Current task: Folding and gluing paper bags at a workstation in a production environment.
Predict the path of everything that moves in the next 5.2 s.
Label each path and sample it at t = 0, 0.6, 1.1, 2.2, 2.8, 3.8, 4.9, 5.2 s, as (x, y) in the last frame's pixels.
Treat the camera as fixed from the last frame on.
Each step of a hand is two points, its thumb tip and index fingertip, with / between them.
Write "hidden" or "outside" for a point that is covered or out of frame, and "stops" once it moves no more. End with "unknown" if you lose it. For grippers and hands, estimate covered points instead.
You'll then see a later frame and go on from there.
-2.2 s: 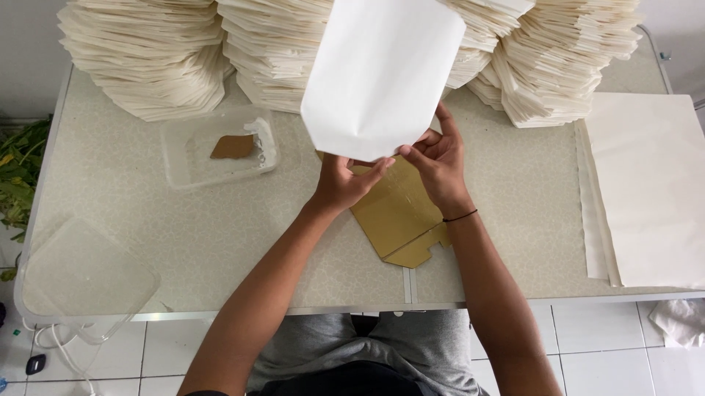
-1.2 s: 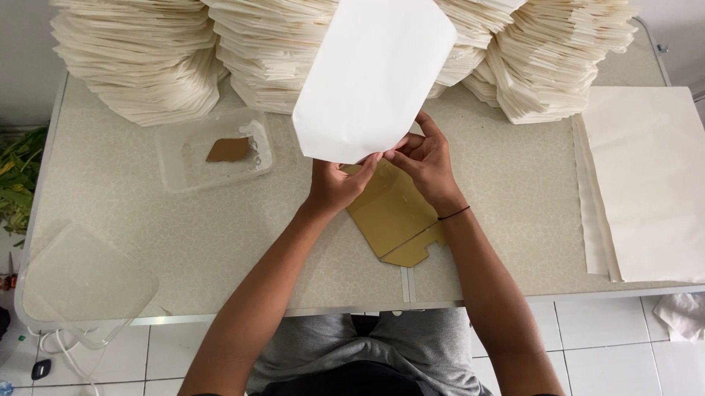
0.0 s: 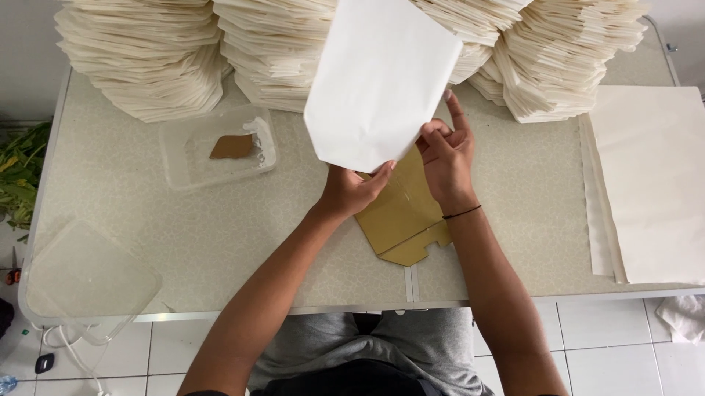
white paper bag: (378, 82) (410, 96) (424, 104) (381, 76) (362, 85) (405, 97) (420, 91) (449, 86)
left hand: (393, 167)/(385, 129) (403, 182)/(402, 153) (412, 181)/(409, 169) (386, 151)/(382, 138) (384, 159)/(380, 134) (398, 182)/(395, 159) (336, 146)/(347, 101) (381, 163)/(356, 106)
right hand: (428, 127)/(449, 94) (474, 111)/(487, 90) (495, 110)/(502, 94) (395, 158)/(421, 101) (388, 162)/(404, 110) (480, 109)/(486, 93) (410, 149)/(435, 98) (422, 133)/(442, 96)

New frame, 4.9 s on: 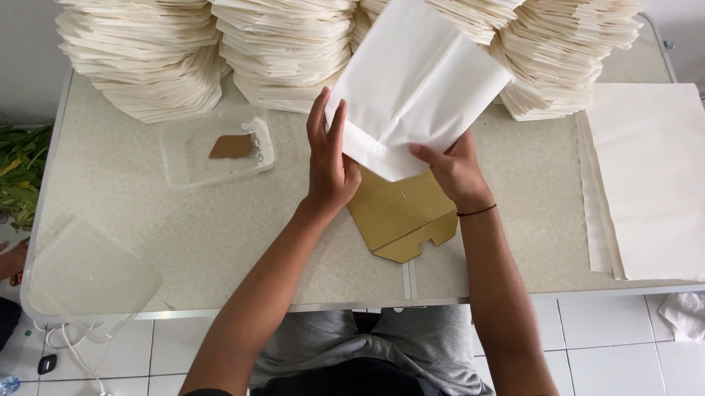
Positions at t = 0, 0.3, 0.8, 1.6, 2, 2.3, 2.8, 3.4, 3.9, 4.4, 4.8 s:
white paper bag: (416, 90) (445, 84) (415, 75) (375, 72) (366, 77) (363, 77) (377, 86) (403, 100) (384, 80) (378, 79) (378, 80)
left hand: (334, 144)/(344, 100) (379, 161)/(354, 105) (377, 153)/(366, 136) (386, 153)/(368, 132) (382, 151)/(364, 129) (382, 155)/(366, 132) (391, 165)/(383, 135) (397, 187)/(395, 149) (383, 157)/(383, 134) (390, 155)/(387, 141) (390, 160)/(387, 146)
right hand: (408, 148)/(432, 97) (420, 131)/(439, 95) (395, 150)/(414, 113) (386, 150)/(413, 102) (386, 157)/(402, 113) (390, 152)/(402, 109) (431, 122)/(439, 98) (477, 108)/(488, 92) (454, 109)/(468, 87) (392, 158)/(405, 111) (403, 143)/(416, 102)

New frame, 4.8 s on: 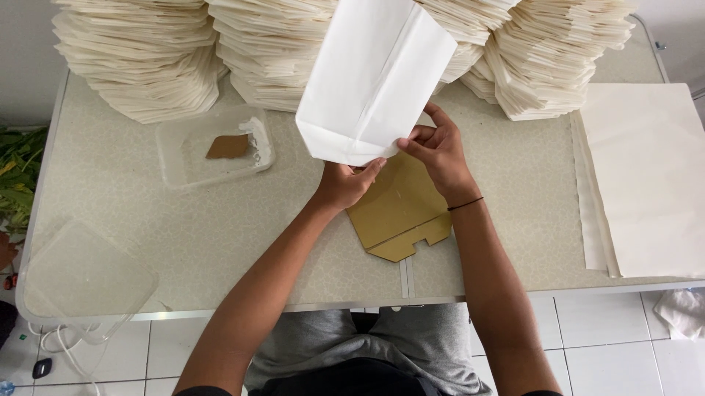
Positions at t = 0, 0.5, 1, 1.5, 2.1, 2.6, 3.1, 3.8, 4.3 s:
white paper bag: (374, 79) (397, 93) (407, 92) (395, 129) (392, 127) (389, 127) (392, 129) (398, 139) (395, 139)
left hand: (387, 159)/(383, 144) (394, 173)/(393, 153) (383, 163)/(384, 146) (345, 147)/(351, 123) (372, 145)/(376, 144) (376, 149)/(380, 148) (377, 153)/(382, 155) (364, 142)/(370, 143) (368, 147)/(372, 147)
right hand: (399, 142)/(413, 101) (460, 108)/(471, 87) (498, 102)/(526, 90) (412, 138)/(432, 130) (390, 147)/(403, 132) (387, 150)/(402, 144) (385, 151)/(398, 151) (402, 148)/(417, 156) (397, 149)/(408, 145)

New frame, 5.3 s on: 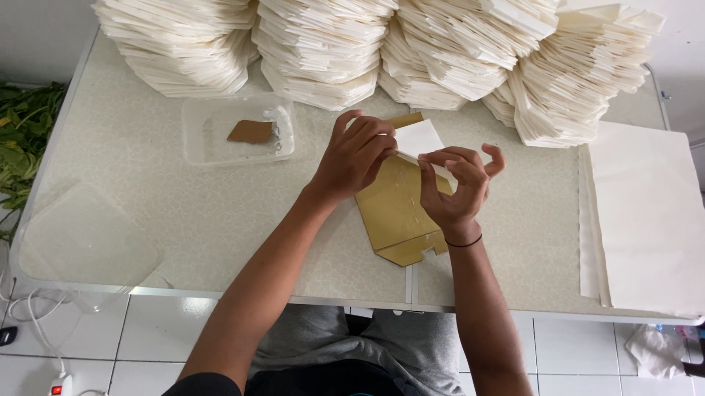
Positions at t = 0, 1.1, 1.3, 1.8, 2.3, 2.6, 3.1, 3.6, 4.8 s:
left hand: (395, 146)/(395, 148) (391, 141)/(388, 141) (389, 137)/(387, 138) (385, 138)/(386, 137) (398, 153)/(397, 153) (408, 161)/(406, 159) (400, 154)/(399, 151) (402, 156)/(398, 151) (406, 162)/(406, 156)
right hand: (425, 155)/(445, 164) (424, 154)/(442, 156) (430, 153)/(449, 155) (435, 156)/(464, 151) (417, 162)/(438, 163) (409, 166)/(426, 173) (424, 163)/(445, 173) (418, 165)/(441, 174) (412, 167)/(417, 173)

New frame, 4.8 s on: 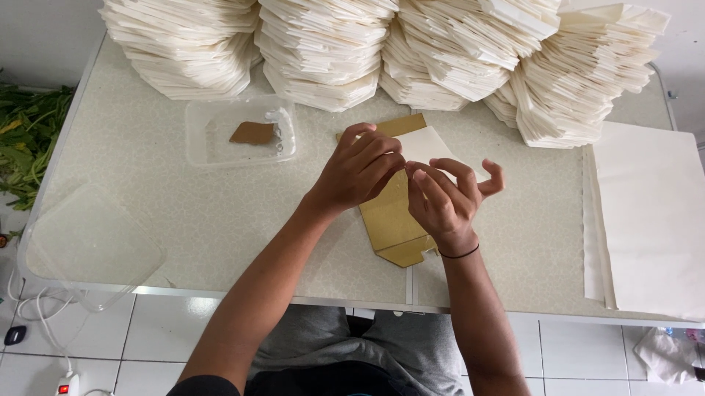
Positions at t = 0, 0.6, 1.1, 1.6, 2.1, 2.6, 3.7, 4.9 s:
white paper bag: (426, 148) (424, 156) (420, 158) (431, 150) (468, 98) (424, 69) (419, 71) (417, 88)
left hand: (405, 163)/(405, 156) (394, 150)/(392, 149) (369, 130)/(365, 133) (330, 104)/(335, 112) (401, 189)/(412, 163) (402, 158)/(396, 141) (400, 158)/(385, 135) (365, 142)/(363, 107)
right hand: (411, 168)/(415, 173) (436, 166)/(451, 180) (473, 164)/(499, 184) (502, 169)/(534, 186) (532, 154)/(548, 151) (434, 151)/(478, 121) (444, 147)/(491, 117) (441, 155)/(488, 114)

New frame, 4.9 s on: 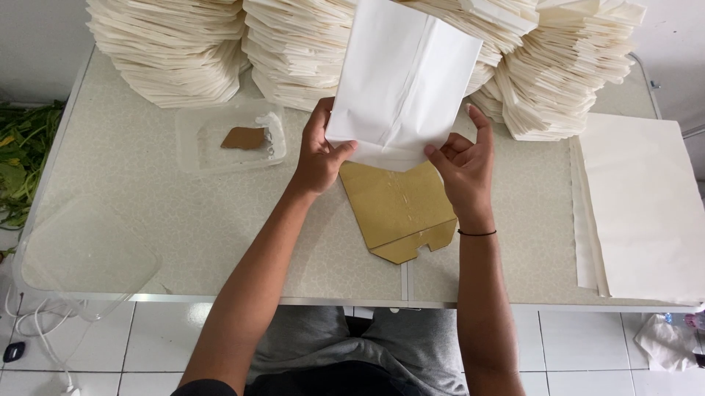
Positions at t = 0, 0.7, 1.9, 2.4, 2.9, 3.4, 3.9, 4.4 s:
white paper bag: (402, 86) (420, 104) (400, 76) (420, 88) (430, 94) (430, 97) (414, 86) (419, 93)
left hand: (354, 140)/(350, 106) (367, 128)/(353, 94) (385, 150)/(378, 130) (390, 163)/(385, 134) (398, 167)/(393, 145) (395, 166)/(390, 145) (393, 156)/(389, 131) (392, 166)/(386, 137)
right hand: (429, 150)/(473, 108) (423, 142)/(470, 106) (417, 143)/(446, 115) (470, 129)/(496, 116) (494, 129)/(519, 122) (514, 130)/(537, 127) (433, 136)/(461, 113) (464, 128)/(492, 116)

